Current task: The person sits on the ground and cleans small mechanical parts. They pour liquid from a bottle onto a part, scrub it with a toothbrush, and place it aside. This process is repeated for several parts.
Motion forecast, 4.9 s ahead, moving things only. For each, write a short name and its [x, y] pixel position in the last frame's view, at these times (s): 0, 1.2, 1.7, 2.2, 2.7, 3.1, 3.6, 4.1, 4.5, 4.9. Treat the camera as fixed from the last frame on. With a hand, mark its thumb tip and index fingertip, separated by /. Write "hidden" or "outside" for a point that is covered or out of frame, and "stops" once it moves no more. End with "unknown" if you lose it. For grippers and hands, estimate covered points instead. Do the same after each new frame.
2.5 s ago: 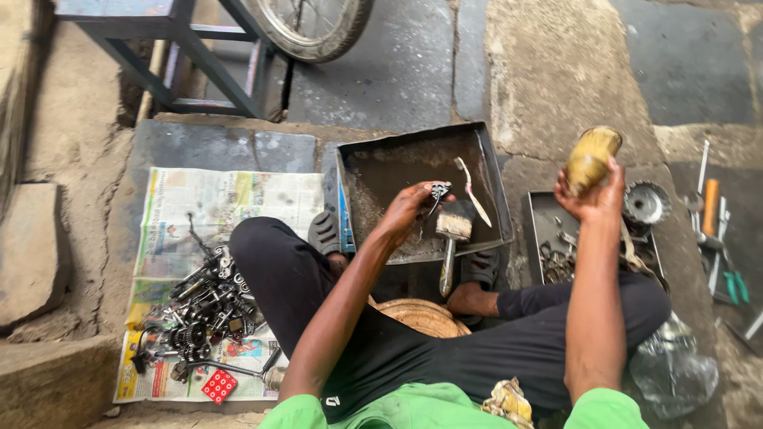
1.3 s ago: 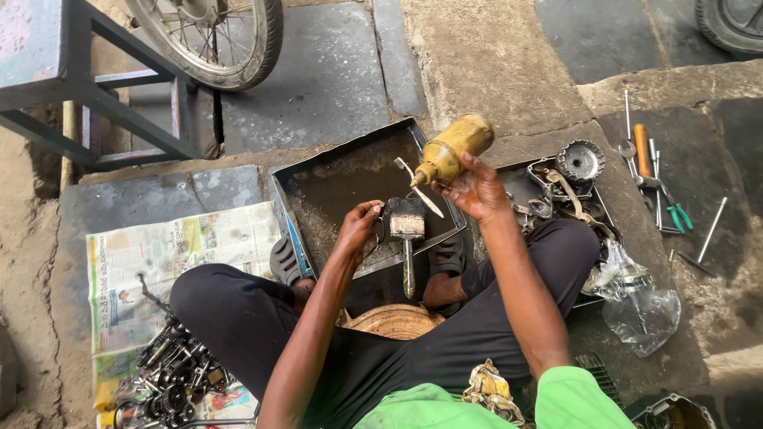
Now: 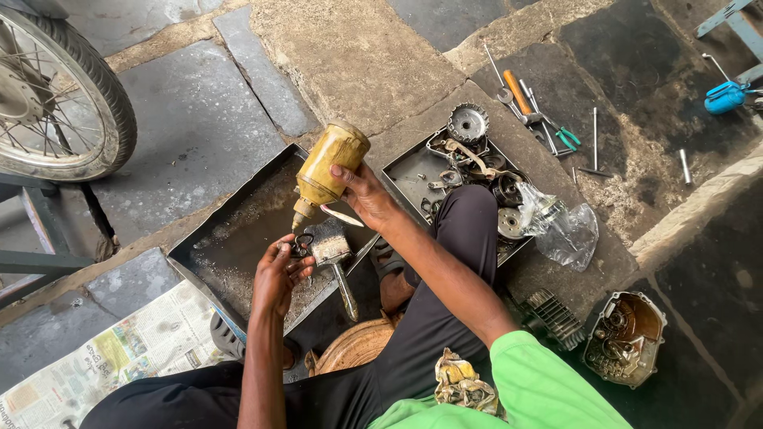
yellow squeeze bottle: [329, 169] [328, 170] [332, 174] [349, 171] [342, 179] [343, 184] [362, 171] [351, 179] [341, 178] [346, 172]
left hand: [283, 248]/[291, 237] [286, 245]/[293, 234] [279, 239]/[286, 231] [279, 230]/[301, 227] [272, 231]/[297, 227] [284, 231]/[293, 218] [308, 245]/[293, 209] [316, 241]/[297, 215] [317, 237]/[302, 212] [285, 227]/[305, 225]
right hand: [338, 174]/[333, 152] [336, 176]/[333, 154] [329, 201]/[340, 159] [346, 202]/[359, 155] [337, 211]/[349, 163] [340, 220]/[355, 157] [356, 204]/[380, 146] [340, 213]/[360, 154] [334, 215]/[347, 155] [343, 206]/[356, 156]

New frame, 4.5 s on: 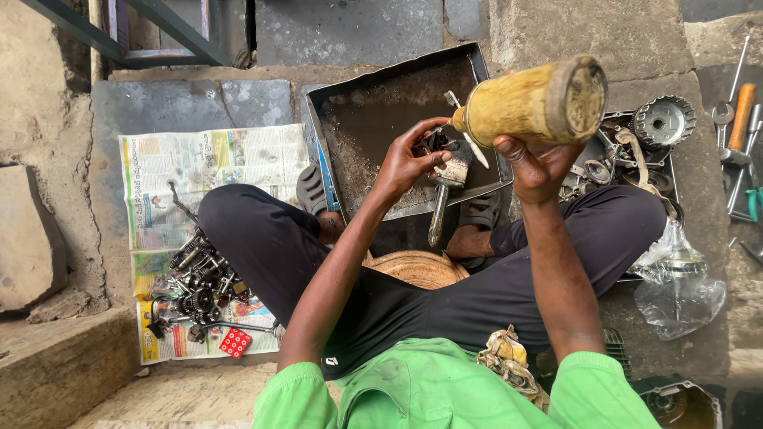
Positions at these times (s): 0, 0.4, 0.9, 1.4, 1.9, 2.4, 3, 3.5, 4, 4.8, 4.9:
yellow squeeze bottle: [533, 105] [538, 102] [547, 96] [538, 98] [538, 98] [545, 96] [536, 102] [528, 106] [531, 106] [542, 101] [544, 101]
left hand: [450, 152]/[448, 120] [424, 125]/[443, 134] [441, 145]/[446, 117] [422, 133]/[447, 128] [427, 129]/[445, 136] [430, 136]/[447, 130] [397, 119]/[440, 147] [433, 136]/[450, 129] [399, 121]/[449, 144] [428, 135]/[446, 137] [426, 138]/[440, 137]
right hand: [499, 140]/[554, 83] [512, 136]/[560, 90] [525, 130]/[578, 85] [516, 134]/[569, 90] [517, 134]/[569, 88] [525, 132]/[573, 88] [507, 141]/[564, 90] [501, 141]/[553, 94] [497, 139]/[546, 92] [513, 137]/[563, 93] [513, 135]/[561, 94]

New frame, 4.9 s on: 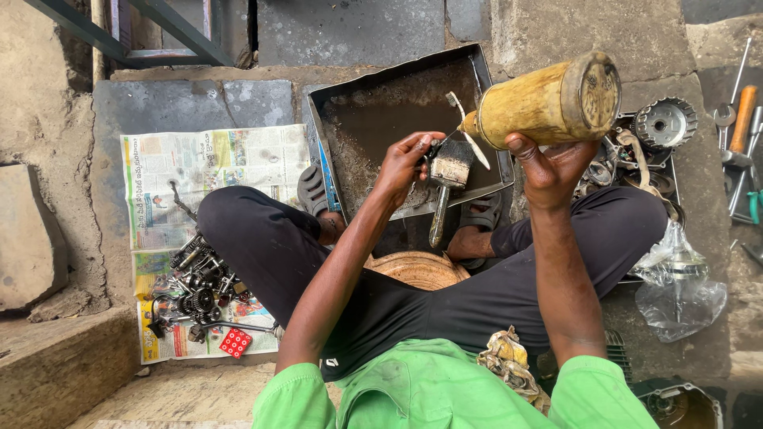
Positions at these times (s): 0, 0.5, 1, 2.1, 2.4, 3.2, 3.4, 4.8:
yellow squeeze bottle: [546, 102] [518, 107] [514, 110] hidden hidden hidden hidden hidden
black metal part with curved lever: [430, 151] [419, 153] [417, 150] [420, 133] [405, 128] [422, 135] [424, 128] [432, 157]
left hand: [427, 139]/[441, 138] [415, 136]/[435, 137] [409, 137]/[430, 134] [416, 131]/[421, 121] [401, 134]/[400, 117] [417, 137]/[422, 117] [432, 151]/[423, 108] [415, 158]/[427, 183]
right hand: [514, 137]/[563, 95] [496, 138]/[529, 90] [488, 143]/[528, 97] [493, 125]/[507, 122] [495, 126]/[498, 123] [436, 150]/[441, 142] [448, 140]/[453, 133] [454, 164]/[456, 158]

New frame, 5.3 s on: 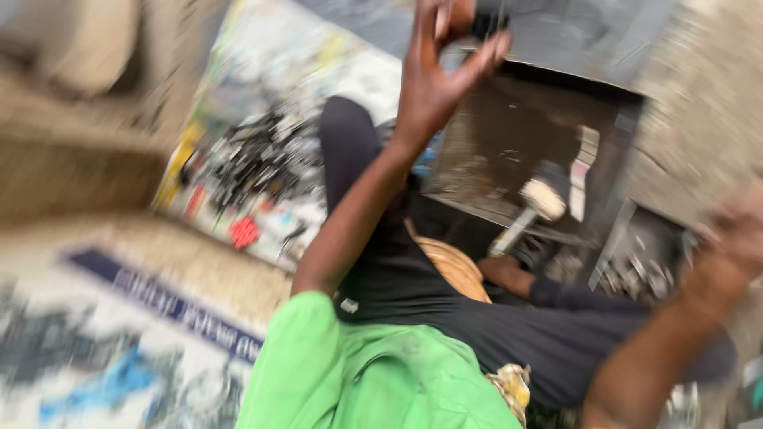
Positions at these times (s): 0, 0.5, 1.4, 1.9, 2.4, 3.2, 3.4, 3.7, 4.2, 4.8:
black metal part with curved lever: [486, 19] [187, 84] [228, 99] hidden hidden hidden hidden hidden hidden hidden
left hand: [487, 58]/[462, 36] [197, 63]/[176, 65] [227, 104]/[212, 83] outside [496, 114]/[535, 100] [465, 92]/[500, 63] [471, 95]/[506, 65] [480, 98]/[517, 69] [481, 98]/[518, 62] [569, 142]/[591, 167]
right hand: [756, 208]/[733, 198] [472, 253]/[474, 255] [544, 232]/[546, 230] [706, 214]/[719, 206] outside [599, 324]/[604, 308] [593, 317]/[599, 293] [603, 304]/[607, 299] [598, 300]/[609, 298] [579, 180]/[608, 175]

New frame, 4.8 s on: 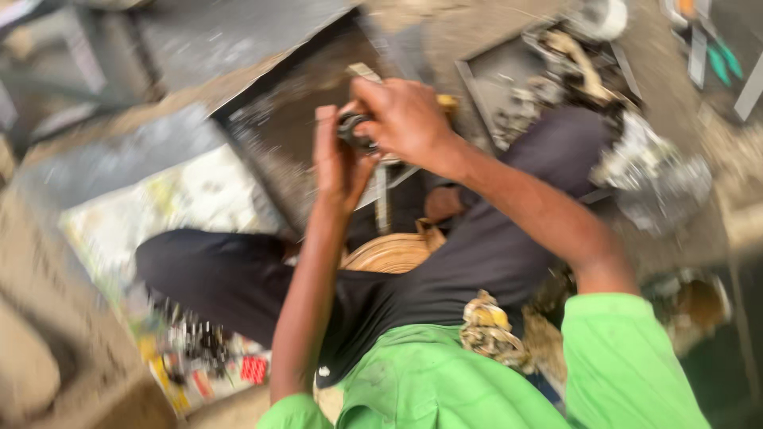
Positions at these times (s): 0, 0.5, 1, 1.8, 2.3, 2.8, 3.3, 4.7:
white and pink toothbrush: [367, 76] [367, 76] [367, 76] [391, 83] [381, 90] [361, 144] [321, 155] [321, 155]
small oval metal cover: [355, 129] [364, 125] [335, 149] [317, 148] [313, 147] [303, 143] [304, 141] [300, 145]
small oval metal cover: [352, 135] hidden hidden hidden hidden [292, 143] stops
left hand: [322, 107]/[362, 102] [325, 139]/[313, 144] [293, 132]/[332, 129] [278, 128]/[315, 121] [277, 125]/[309, 120] [262, 125]/[294, 119] [271, 116]/[303, 123] [260, 120]/[291, 121]
right hand: [358, 125]/[369, 101] [368, 120]/[376, 110] [344, 122]/[354, 111] [392, 104]/[396, 89] [388, 113]/[390, 98] [392, 160]/[363, 128] [364, 194]/[336, 153] [362, 200]/[338, 155]

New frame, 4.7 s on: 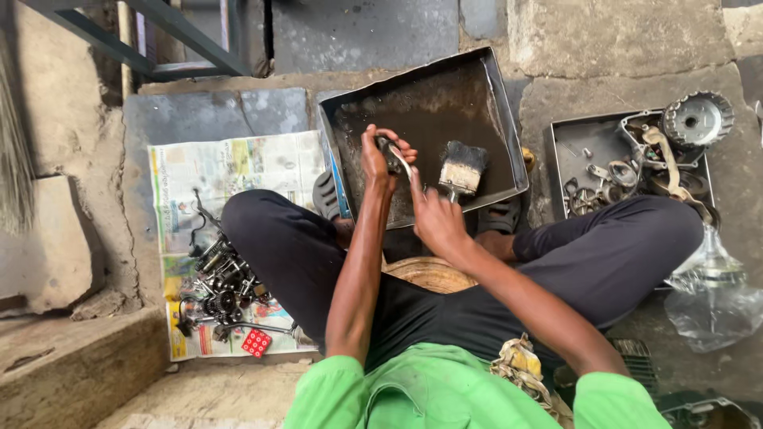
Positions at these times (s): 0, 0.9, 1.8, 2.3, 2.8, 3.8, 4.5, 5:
white and pink toothbrush: [405, 167] [400, 181] [409, 163] [452, 156] [395, 166] [405, 165] [403, 184] [410, 182]
left hand: [364, 120]/[390, 129] [369, 121]/[397, 128] [370, 120]/[397, 127] [390, 124]/[386, 125] [364, 120]/[402, 122] [366, 119]/[395, 119] [355, 130]/[379, 119] [373, 126]/[417, 127]
right hand: [426, 219]/[420, 171] [423, 210]/[415, 171] [430, 207]/[424, 171] [465, 177]/[463, 155] [419, 210]/[409, 165] [420, 197]/[418, 175] [420, 200]/[421, 197] [425, 197]/[428, 193]

